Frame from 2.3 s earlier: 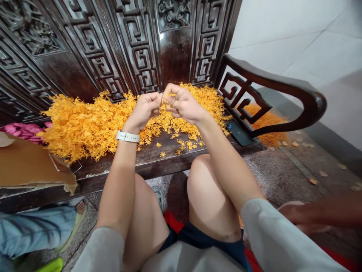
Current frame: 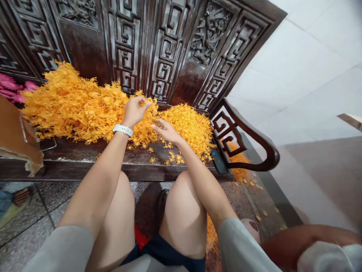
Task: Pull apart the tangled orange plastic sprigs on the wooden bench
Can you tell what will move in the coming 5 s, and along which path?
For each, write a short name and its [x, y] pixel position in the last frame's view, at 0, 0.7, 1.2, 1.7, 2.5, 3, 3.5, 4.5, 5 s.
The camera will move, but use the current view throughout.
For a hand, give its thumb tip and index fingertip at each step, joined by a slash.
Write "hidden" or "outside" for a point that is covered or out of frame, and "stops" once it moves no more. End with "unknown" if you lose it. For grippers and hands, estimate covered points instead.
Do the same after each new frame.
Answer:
long orange plastic flower sprig: hidden [167, 122] [168, 96] [154, 82] [120, 47] [129, 39] [196, 9] [172, 126] [170, 143]
left hand: [150, 104]/[148, 106] [145, 122]/[137, 101] [144, 118]/[137, 104] [143, 118]/[126, 113] [140, 81]/[115, 70] unknown
right hand: [150, 126]/[151, 123] [176, 114]/[178, 115] [196, 71]/[195, 82] unknown

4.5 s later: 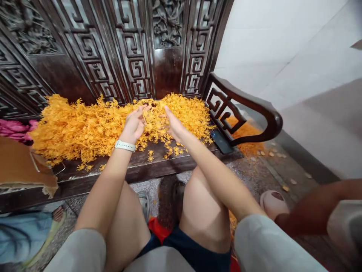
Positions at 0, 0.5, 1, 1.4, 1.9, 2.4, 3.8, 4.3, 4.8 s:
long orange plastic flower sprig: [154, 121] [158, 138] [157, 129] [156, 147] [162, 152] [168, 145] [156, 141] [159, 150] [155, 156]
left hand: [142, 105]/[147, 106] [156, 126]/[157, 127] [149, 121]/[150, 120] [153, 138]/[153, 136] [154, 145]/[155, 146] [167, 152]/[170, 150] [156, 134]/[157, 139] [161, 131]/[158, 134] [155, 142]/[151, 141]
right hand: [164, 105]/[157, 116] [156, 152]/[163, 148] [160, 148]/[169, 146] [163, 133]/[166, 149] [180, 139]/[178, 146] [180, 117]/[176, 127] unknown

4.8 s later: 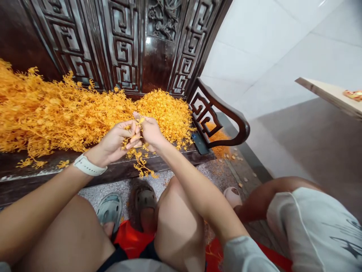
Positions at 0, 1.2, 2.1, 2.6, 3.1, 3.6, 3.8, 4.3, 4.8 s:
long orange plastic flower sprig: [139, 150] [112, 135] [142, 116] [141, 125] [143, 119] [141, 124] [141, 120] [137, 117] [138, 117]
left hand: [140, 134]/[135, 132] [127, 101]/[119, 110] [130, 96]/[143, 104] [142, 117]/[142, 110] [138, 109]/[139, 110] [145, 119]/[141, 118] [142, 120]/[140, 118] [138, 115]/[133, 115] [140, 118]/[134, 116]

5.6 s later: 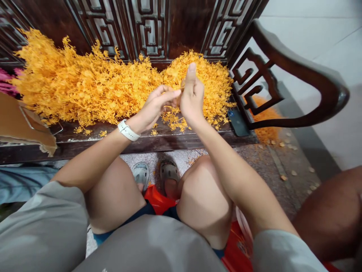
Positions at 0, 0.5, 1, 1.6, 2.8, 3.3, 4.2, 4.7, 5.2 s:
long orange plastic flower sprig: [173, 106] [161, 88] [134, 88] [134, 92] [125, 85] [128, 81] [144, 92] [132, 81] [137, 82]
left hand: [180, 92]/[174, 98] [159, 71]/[157, 86] [128, 46]/[127, 68] [121, 56]/[124, 73] [82, 39]/[106, 63] [110, 47]/[111, 54] [148, 86]/[145, 98] [103, 44]/[119, 64] [117, 56]/[126, 62]
right hand: [177, 81]/[172, 91] [168, 58]/[171, 85] [119, 35]/[135, 70] unknown

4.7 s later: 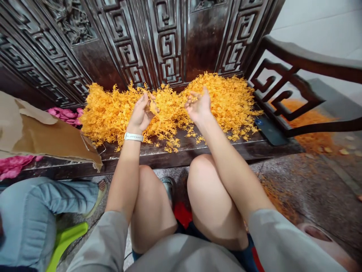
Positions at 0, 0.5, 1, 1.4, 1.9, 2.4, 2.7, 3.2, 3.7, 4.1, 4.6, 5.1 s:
long orange plastic flower sprig: [162, 110] [164, 109] [167, 108] [167, 106] [164, 105] [163, 101] [162, 99] [164, 102] [162, 104] [166, 105] [160, 108] [156, 115]
left hand: [144, 89]/[153, 99] [150, 93]/[155, 95] [156, 95]/[158, 97] [164, 101]/[163, 102] [153, 95]/[150, 98] [157, 93]/[153, 97] [160, 96]/[157, 99] [160, 97]/[164, 102] [153, 92]/[160, 103] [167, 97]/[166, 100] [157, 94]/[155, 102] [154, 92]/[150, 100]
right hand: [203, 80]/[189, 90] [170, 89]/[172, 92] [169, 97]/[173, 97] [170, 99]/[174, 100] [171, 100]/[175, 101] [166, 101]/[169, 98] [163, 103]/[165, 94] [163, 101]/[165, 99] [167, 98]/[169, 98] [165, 99]/[166, 103] [161, 100]/[164, 104] [158, 114]/[162, 118]

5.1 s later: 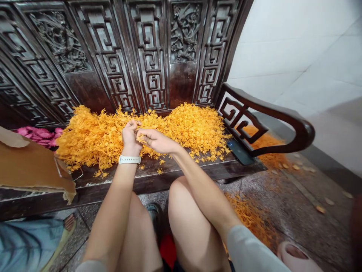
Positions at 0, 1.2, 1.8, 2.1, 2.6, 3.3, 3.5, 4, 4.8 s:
long orange plastic flower sprig: [140, 138] [149, 129] [151, 133] [148, 129] [145, 133] [140, 131] [148, 129] [150, 132] [141, 130]
small orange plastic floret: hidden hidden hidden hidden [147, 130] [201, 101] hidden hidden hidden
left hand: [139, 118]/[135, 125] [148, 119]/[147, 118] [145, 119]/[147, 121] [141, 118]/[141, 121] [143, 117]/[140, 123] [134, 115]/[138, 118] [147, 120]/[148, 125] [149, 127]/[151, 125] [130, 115]/[134, 121]
right hand: [142, 138]/[146, 142] [146, 130]/[151, 128] [146, 135]/[155, 132] [150, 128]/[152, 129] [147, 133]/[153, 137] [165, 109]/[155, 119] [151, 120]/[153, 126] [151, 124]/[150, 132] [166, 110]/[158, 120]

